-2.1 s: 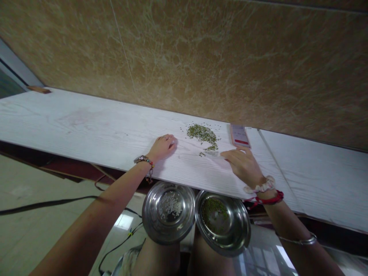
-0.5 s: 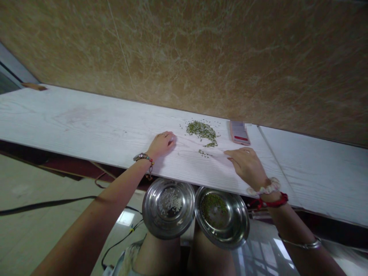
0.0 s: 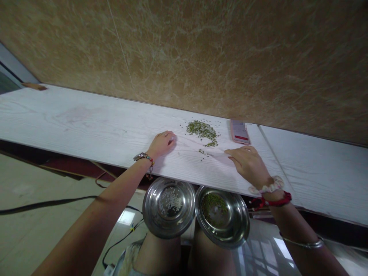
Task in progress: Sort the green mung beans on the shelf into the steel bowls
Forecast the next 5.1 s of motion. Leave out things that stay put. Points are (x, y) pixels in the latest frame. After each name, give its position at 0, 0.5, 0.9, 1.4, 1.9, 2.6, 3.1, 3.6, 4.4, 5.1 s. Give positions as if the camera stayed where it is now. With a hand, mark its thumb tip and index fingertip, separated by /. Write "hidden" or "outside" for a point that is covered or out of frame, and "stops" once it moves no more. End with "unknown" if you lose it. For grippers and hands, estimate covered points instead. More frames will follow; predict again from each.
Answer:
small white paper card scraper: (219, 156) (222, 157) (218, 157) (219, 156) (219, 150) (213, 152) (212, 152) (211, 153) (212, 158) (222, 158)

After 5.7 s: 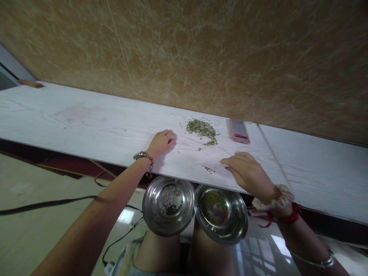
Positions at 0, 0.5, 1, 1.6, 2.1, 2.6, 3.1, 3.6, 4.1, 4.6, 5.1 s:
small white paper card scraper: (215, 165) (222, 182) (225, 189) (215, 148) (214, 149) (210, 148) (208, 147) (206, 149) stops
left hand: (172, 140)/(175, 137) (174, 142)/(178, 139) (183, 150)/(182, 144) (185, 152)/(188, 146) stops
right hand: (226, 165)/(218, 165) (234, 177)/(225, 179) (242, 192)/(232, 191) (225, 149)/(218, 146) (224, 150)/(217, 148) (220, 149)/(213, 147) (219, 148)/(212, 146) (216, 150)/(208, 149) (218, 151)/(210, 149) stops

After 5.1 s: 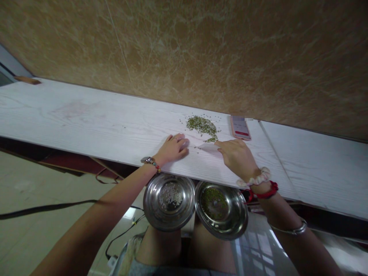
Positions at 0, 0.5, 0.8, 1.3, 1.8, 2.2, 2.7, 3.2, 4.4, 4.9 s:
small white paper card scraper: (208, 146) (208, 147) (209, 150) (206, 150) (207, 146) (210, 144) (203, 147) (206, 150) (217, 165) (219, 176)
left hand: (187, 149)/(188, 143) (187, 149)/(188, 144) (186, 149)/(188, 143) (186, 149)/(188, 144) (187, 149)/(188, 143) (187, 149)/(188, 143) (186, 149)/(188, 143) (186, 149)/(188, 143) (191, 163)/(196, 155) (193, 165)/(196, 155)
right hand: (221, 148)/(212, 146) (220, 148)/(211, 146) (220, 151)/(212, 149) (218, 151)/(210, 148) (219, 148)/(211, 146) (220, 147)/(213, 144) (213, 148)/(205, 146) (217, 149)/(208, 148) (232, 160)/(222, 161) (234, 174)/(225, 175)

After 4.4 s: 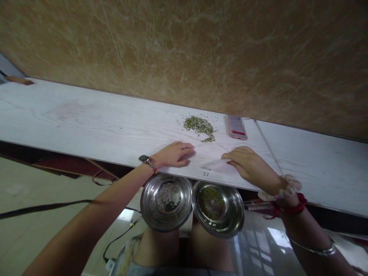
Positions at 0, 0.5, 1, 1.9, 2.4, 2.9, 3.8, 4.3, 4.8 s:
small white paper card scraper: (214, 164) (215, 176) (221, 153) (218, 144) (217, 143) stops
left hand: (188, 163)/(193, 155) (191, 165)/(193, 155) (190, 159)/(192, 148) (188, 155)/(188, 145) stops
right hand: (228, 159)/(219, 160) (230, 173)/(221, 174) (235, 155)/(226, 153) (228, 145)/(222, 143) (227, 145)/(220, 143) (227, 144)/(221, 142) (224, 142)/(219, 140) stops

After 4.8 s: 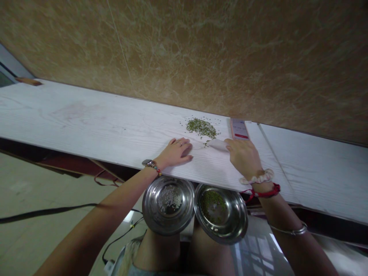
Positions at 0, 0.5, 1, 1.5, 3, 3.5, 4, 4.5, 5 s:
small white paper card scraper: (218, 144) (217, 149) (217, 150) (219, 152) (226, 160) (216, 141) (213, 146) (215, 151) (214, 152)
right hand: (228, 146)/(222, 143) (229, 150)/(221, 148) (230, 152)/(221, 150) (229, 154)/(222, 150) (240, 164)/(232, 161) (225, 143)/(220, 142) (223, 148)/(216, 146) (226, 152)/(218, 150) (226, 153)/(218, 151)

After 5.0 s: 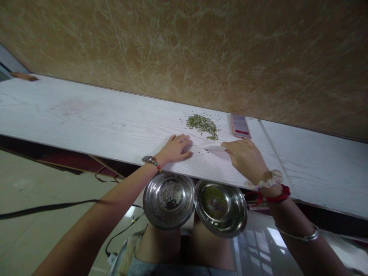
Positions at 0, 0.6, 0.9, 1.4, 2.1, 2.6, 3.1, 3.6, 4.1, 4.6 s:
small white paper card scraper: (215, 148) (216, 150) (217, 150) (218, 149) (219, 151) (219, 149) (216, 147) (216, 152) (211, 154) (217, 159)
right hand: (227, 149)/(219, 147) (228, 150)/(219, 148) (230, 150)/(221, 149) (230, 150)/(222, 149) (232, 153)/(224, 151) (230, 151)/(223, 149) (227, 149)/(220, 146) (228, 154)/(220, 151) (222, 154)/(215, 153) (228, 155)/(220, 156)

